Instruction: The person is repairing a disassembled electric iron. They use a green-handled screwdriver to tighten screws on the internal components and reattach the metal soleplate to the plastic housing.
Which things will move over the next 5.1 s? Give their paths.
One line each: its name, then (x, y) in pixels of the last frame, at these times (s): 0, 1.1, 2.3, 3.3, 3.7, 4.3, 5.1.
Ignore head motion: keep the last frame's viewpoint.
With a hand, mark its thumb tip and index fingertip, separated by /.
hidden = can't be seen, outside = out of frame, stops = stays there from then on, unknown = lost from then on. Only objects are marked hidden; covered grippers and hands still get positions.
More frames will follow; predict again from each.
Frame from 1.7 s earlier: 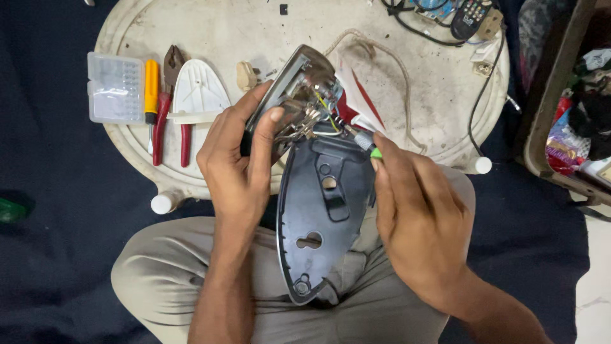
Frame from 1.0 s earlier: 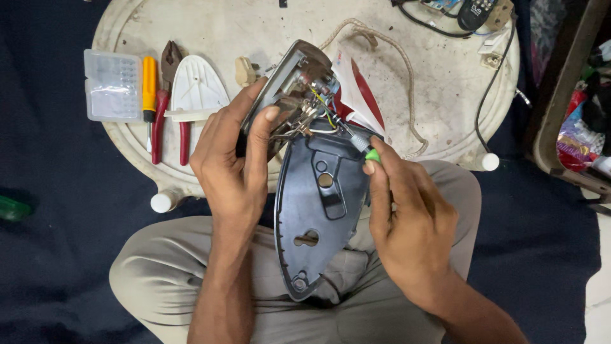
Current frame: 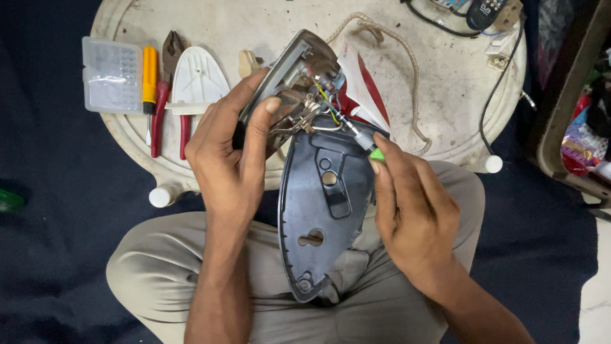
metal iron soleplate: (289, 88) (287, 89) (293, 100) stops
black plastic iron base cover: (323, 205) (320, 206) (308, 200) (308, 196) (314, 194) (325, 189) (330, 191)
left hand: (271, 103)/(257, 76) (269, 103)/(256, 77) (289, 113)/(273, 88) (289, 113)/(277, 85) (294, 116)/(281, 94) (290, 113)/(279, 87) (286, 116)/(274, 89)
right hand: (378, 167)/(380, 138) (377, 164)/(377, 135) (381, 154)/(367, 183) (359, 146)/(364, 176) (357, 148)/(354, 168) (349, 155)/(364, 141) (362, 160)/(369, 148)

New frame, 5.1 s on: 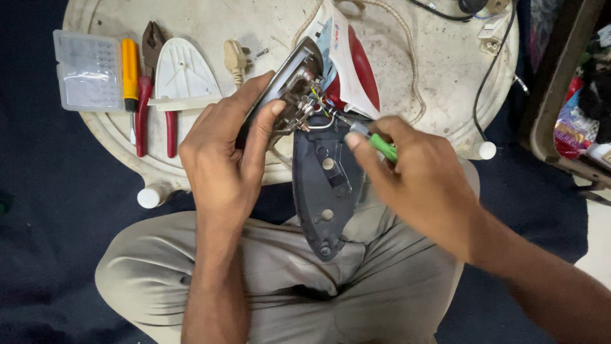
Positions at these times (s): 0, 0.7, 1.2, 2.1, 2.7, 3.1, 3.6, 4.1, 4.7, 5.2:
left hand: (278, 106)/(263, 77) (279, 105)/(262, 77) (278, 104)/(261, 77) (271, 94)/(262, 76) (276, 95)/(265, 73) (279, 96)/(267, 73) (280, 97)/(268, 73) (281, 98)/(269, 74) stops
right hand: (358, 151)/(366, 138) (357, 144)/(377, 129) (356, 143)/(375, 126) (362, 140)/(379, 123) (360, 140)/(378, 123) (363, 141)/(376, 127) (370, 153)/(383, 134) (368, 149)/(358, 138) (376, 153)/(374, 133) (382, 142)/(365, 131)

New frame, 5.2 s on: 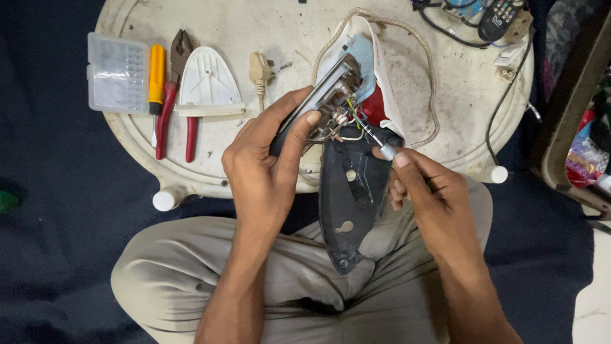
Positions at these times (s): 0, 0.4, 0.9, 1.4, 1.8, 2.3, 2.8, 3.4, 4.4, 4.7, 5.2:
green-handled screwdriver: (388, 152) (388, 153) (389, 152) (388, 152) (385, 152) (385, 156) (388, 160) (402, 137) (359, 123) (359, 126) (356, 110)
metal iron soleplate: (318, 102) (318, 103) (316, 102) (314, 101) (311, 100) (309, 101) (309, 101) (304, 102) (304, 100) (306, 103) (300, 100)
black plastic iron base cover: (350, 197) (349, 197) (350, 197) (346, 198) (343, 197) (340, 198) (339, 198) (337, 195) (329, 191) (328, 189) (338, 187)
left hand: (313, 117)/(301, 91) (315, 117)/(302, 91) (312, 118)/(300, 91) (311, 118)/(299, 91) (308, 119)/(295, 92) (306, 119)/(294, 93) (307, 117)/(294, 93) (293, 108)/(283, 90) (299, 111)/(289, 91) (301, 112)/(292, 93) (293, 110)/(284, 91)
right hand: (399, 161)/(381, 150) (399, 163)/(382, 152) (391, 168)/(396, 141) (382, 164)/(401, 147) (382, 160)/(395, 154) (379, 159)/(394, 153) (380, 168)/(400, 159) (366, 144)/(387, 114) (344, 119)/(353, 105) (344, 121)/(354, 105) (340, 115)/(347, 100)

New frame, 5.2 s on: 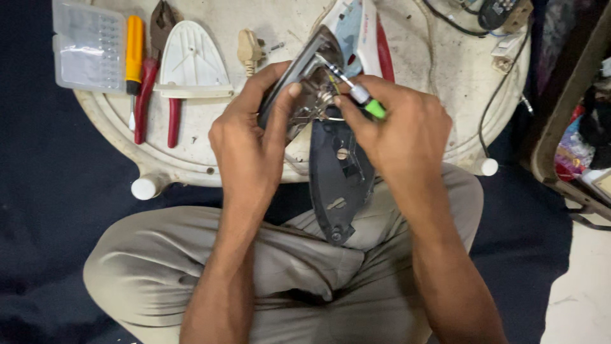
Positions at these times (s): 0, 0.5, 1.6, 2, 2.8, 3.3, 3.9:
green-handled screwdriver: (359, 94) (352, 96) (345, 102) (343, 106) (339, 124) (361, 95) (363, 102)
metal iron soleplate: (301, 79) (303, 77) (293, 85) (294, 87) (298, 99) (292, 83) (292, 83)
black plastic iron base cover: (339, 174) (330, 169) (328, 169) (335, 170) (330, 155) (326, 146) (326, 146)
left hand: (293, 90)/(283, 69) (294, 83)/(284, 63) (319, 105)/(328, 109) (319, 105)/(329, 100) (312, 121)/(318, 118) (269, 131)/(264, 134) (223, 124)/(224, 124)
right hand: (342, 98)/(349, 83) (334, 91)/(347, 72) (333, 96)/(342, 73) (332, 103)/(343, 80) (334, 127)/(340, 94) (347, 93)/(354, 80) (348, 96)/(346, 79)

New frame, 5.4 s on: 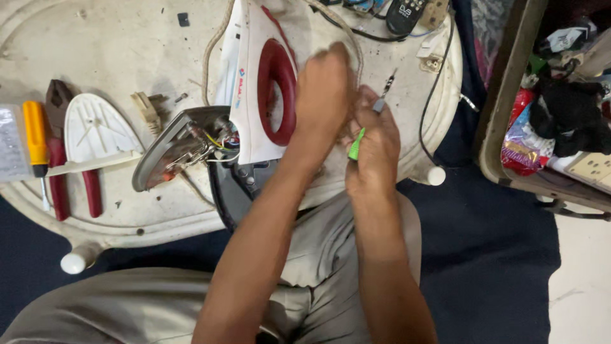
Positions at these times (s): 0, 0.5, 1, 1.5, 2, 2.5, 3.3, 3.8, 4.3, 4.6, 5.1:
green-handled screwdriver: (374, 113) (378, 161) (239, 171) (221, 178) (292, 139) (303, 133) (307, 162) (315, 146) (306, 154) (310, 158) (306, 160)
black plastic iron base cover: (239, 189) (239, 189) (239, 189) (239, 189) (253, 186) (263, 193) (251, 188) (271, 197) (231, 188) (229, 165) (205, 185)
white, red and blue iron housing: (258, 84) (258, 84) (258, 84) (258, 84) (251, 91) (256, 83) (264, 84) (275, 81) (273, 89) (275, 94) (273, 101)
left hand: (342, 68)/(340, 58) (298, 160)/(319, 146) (153, 191)/(152, 186) (162, 182)/(159, 179) (226, 160)/(201, 152) (218, 156)/(219, 152) (234, 167)/(249, 161) (239, 178)/(238, 164) (263, 226)/(209, 179) (239, 193)/(225, 181) (220, 198)/(222, 190)
right hand: (360, 100)/(361, 87) (349, 159)/(346, 145) (210, 185)/(211, 171) (203, 185)/(202, 176) (255, 146)/(278, 114) (266, 133)/(279, 105) (289, 148)/(293, 136) (288, 141)/(281, 141) (278, 141)/(285, 139) (274, 143)/(279, 132) (270, 147)/(277, 133)

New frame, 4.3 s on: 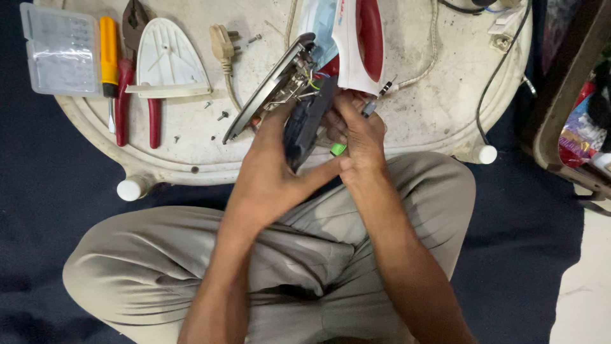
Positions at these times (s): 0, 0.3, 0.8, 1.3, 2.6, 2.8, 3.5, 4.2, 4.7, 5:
green-handled screwdriver: (365, 113) (367, 117) (365, 118) (363, 114) (353, 118) (362, 115) (379, 116) (372, 127) (374, 121) (378, 118)
metal iron soleplate: (270, 87) (270, 87) (270, 87) (270, 87) (270, 87) (270, 87) (270, 87) (270, 87) (302, 80) (301, 97)
black plastic iron base cover: (308, 124) (297, 111) (276, 126) (297, 130) (278, 121) (284, 117) (289, 122) (306, 135) (316, 109) (325, 119)
white, red and blue iron housing: (347, 40) (348, 46) (346, 52) (347, 58) (342, 56) (344, 56) (351, 53) stops
left hand: (337, 163)/(289, 112) (303, 139)/(286, 127) (283, 141)/(283, 136) (302, 150)/(293, 139) (270, 119)/(269, 114) (280, 126)/(271, 119) (296, 150)/(288, 147) (339, 172)/(328, 140) (297, 115)/(282, 73) (298, 135)/(291, 123)
right hand: (340, 96)/(345, 96) (336, 97)/(339, 89) (334, 99)/(338, 89) (321, 99)/(336, 94) (329, 107)/(327, 98) (340, 97)/(341, 93) (367, 94)/(369, 85) (369, 110)/(357, 104) (356, 99)/(359, 94) (357, 96)/(359, 96)

